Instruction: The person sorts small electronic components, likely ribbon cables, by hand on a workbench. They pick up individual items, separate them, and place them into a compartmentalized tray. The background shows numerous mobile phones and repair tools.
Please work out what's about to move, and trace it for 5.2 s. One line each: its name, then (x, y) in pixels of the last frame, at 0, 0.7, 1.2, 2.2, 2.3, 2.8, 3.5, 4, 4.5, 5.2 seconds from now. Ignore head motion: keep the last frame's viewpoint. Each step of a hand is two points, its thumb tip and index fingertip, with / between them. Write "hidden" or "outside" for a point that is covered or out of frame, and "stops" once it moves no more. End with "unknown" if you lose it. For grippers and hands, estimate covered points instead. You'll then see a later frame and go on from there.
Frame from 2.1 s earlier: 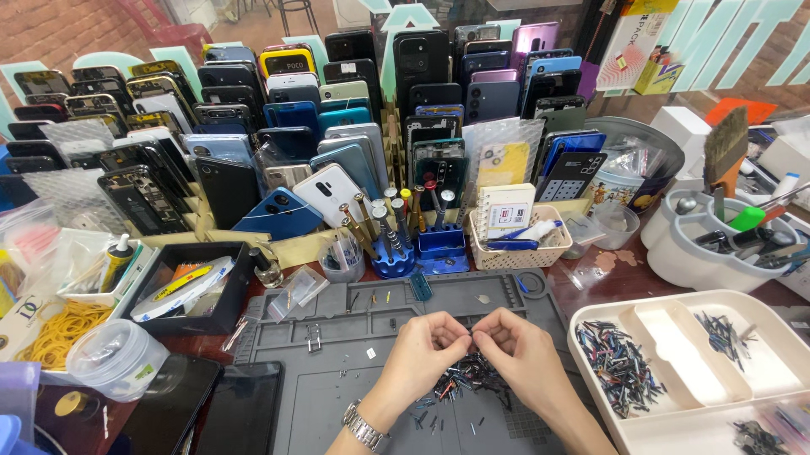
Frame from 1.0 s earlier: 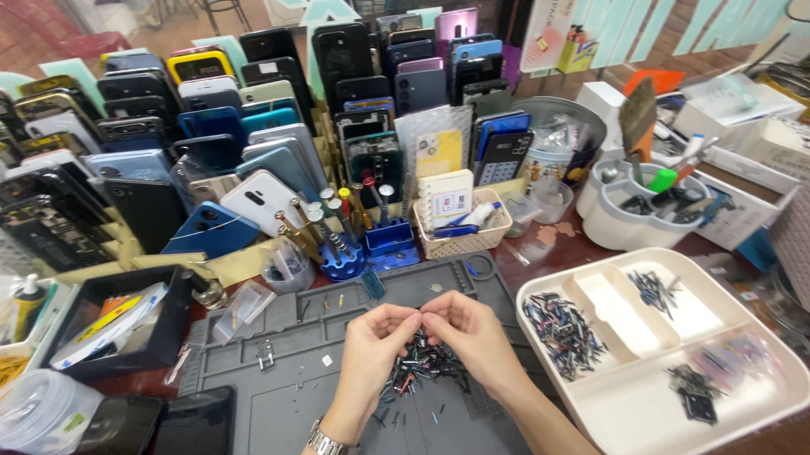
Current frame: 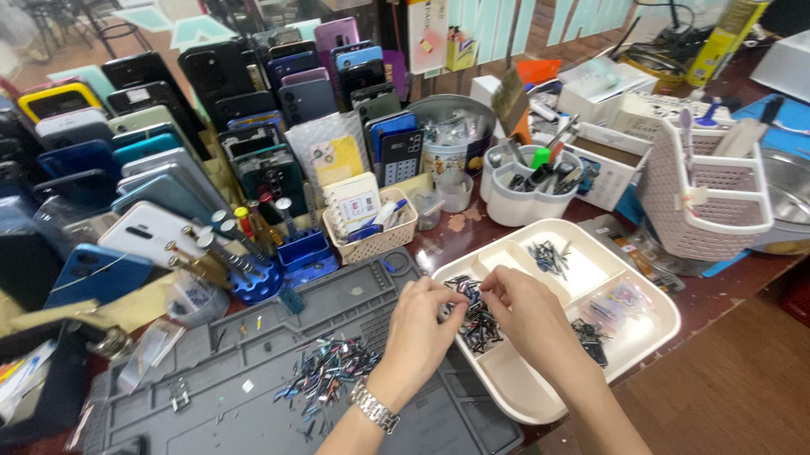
left hand: (463, 310)/(464, 302) (327, 354)/(322, 346) (324, 349)/(319, 348) (327, 350)/(328, 339) (328, 348)/(329, 339) (327, 351)/(328, 344) (330, 339)/(331, 340) (322, 362)/(320, 348) (327, 350)/(328, 343) (322, 339)/(327, 340)
right hand: (484, 298)/(489, 290) (351, 348)/(352, 336) (351, 343)/(357, 339) (356, 327)/(365, 326) (357, 331)/(364, 330) (355, 352)/(359, 343) (345, 347)/(345, 342) (345, 359)/(348, 344) (338, 340)/(341, 344) (344, 336)/(344, 332)

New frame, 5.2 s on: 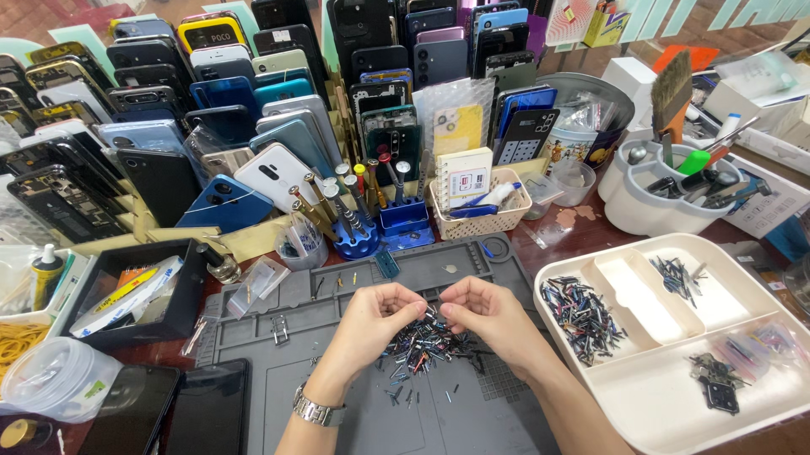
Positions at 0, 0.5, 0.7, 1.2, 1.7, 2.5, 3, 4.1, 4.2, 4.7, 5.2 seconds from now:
small phone side buttons: (433, 307) (433, 303) (454, 293) (600, 278) (595, 286) hidden hidden hidden hidden hidden hidden
small phone side buttons: hidden hidden hidden hidden hidden hidden hidden (443, 310) (438, 306) (438, 308) (420, 294)
left hand: (423, 306)/(425, 308) (428, 305)/(432, 307) (446, 296)/(451, 299) (596, 287)/(596, 284) (584, 285)/(579, 284) (434, 297)/(432, 293) (446, 315)/(443, 314) (432, 305)/(439, 308) (428, 300)/(434, 305) (430, 298)/(434, 312) (418, 292)/(417, 299)
right hand: (445, 309)/(443, 304) (441, 308)/(435, 303) (463, 301)/(456, 292) (613, 287)/(600, 270) (618, 299)/(613, 293) (485, 316)/(483, 309) (470, 361)/(476, 351) (453, 324)/(451, 316) (453, 327)/(452, 315) (450, 315)/(447, 321) (449, 336)/(450, 325)

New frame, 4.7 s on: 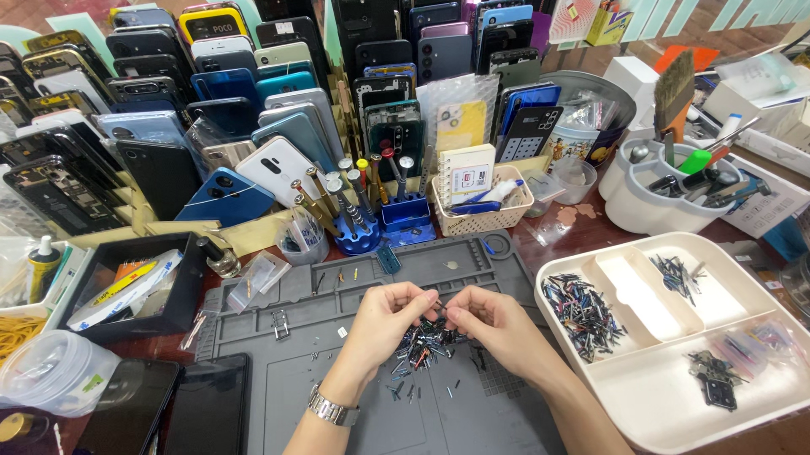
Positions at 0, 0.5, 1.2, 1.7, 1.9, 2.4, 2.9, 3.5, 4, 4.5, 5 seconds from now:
small phone side buttons: (440, 305) (422, 290) (429, 298) (428, 297) (438, 300) (449, 303) (487, 304) (593, 302) hidden hidden hidden
left hand: (432, 295)/(436, 308) (420, 289)/(419, 296) (424, 290)/(423, 294) (425, 292)/(427, 291) (433, 301)/(437, 295) (439, 300)/(447, 298) (476, 304)/(485, 298) (590, 313)/(585, 284) (407, 294)/(405, 291) (460, 348)/(457, 327) (434, 330)/(431, 325)
right hand: (453, 312)/(449, 318) (451, 333)/(452, 322) (456, 321)/(465, 320) (455, 322)/(461, 321) (456, 311)/(453, 306) (459, 309)/(455, 297) (492, 316)/(493, 305) (607, 310)/(608, 300) (474, 305)/(469, 295) (456, 301)/(461, 296) (482, 356)/(484, 332)

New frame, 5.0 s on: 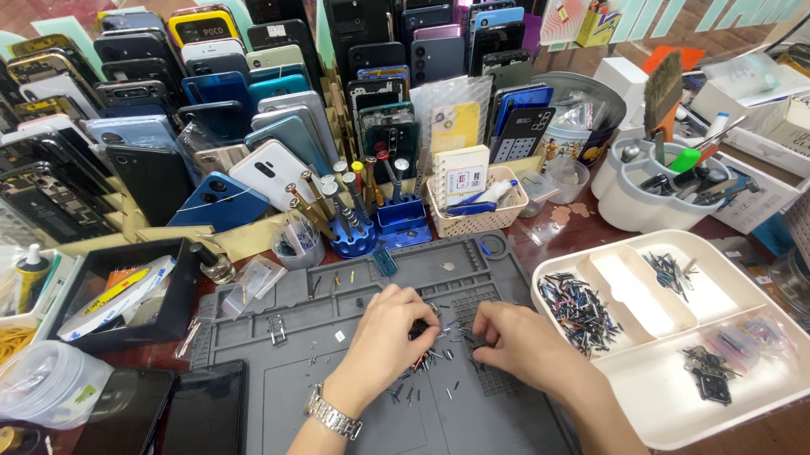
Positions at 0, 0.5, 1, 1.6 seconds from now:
left hand: (433, 332)/(430, 327) (394, 310)/(392, 305) (396, 330)/(393, 319) (399, 324)/(396, 316)
right hand: (481, 357)/(483, 333) (459, 343)/(457, 333) (431, 318)/(432, 308) (429, 331)/(433, 312)

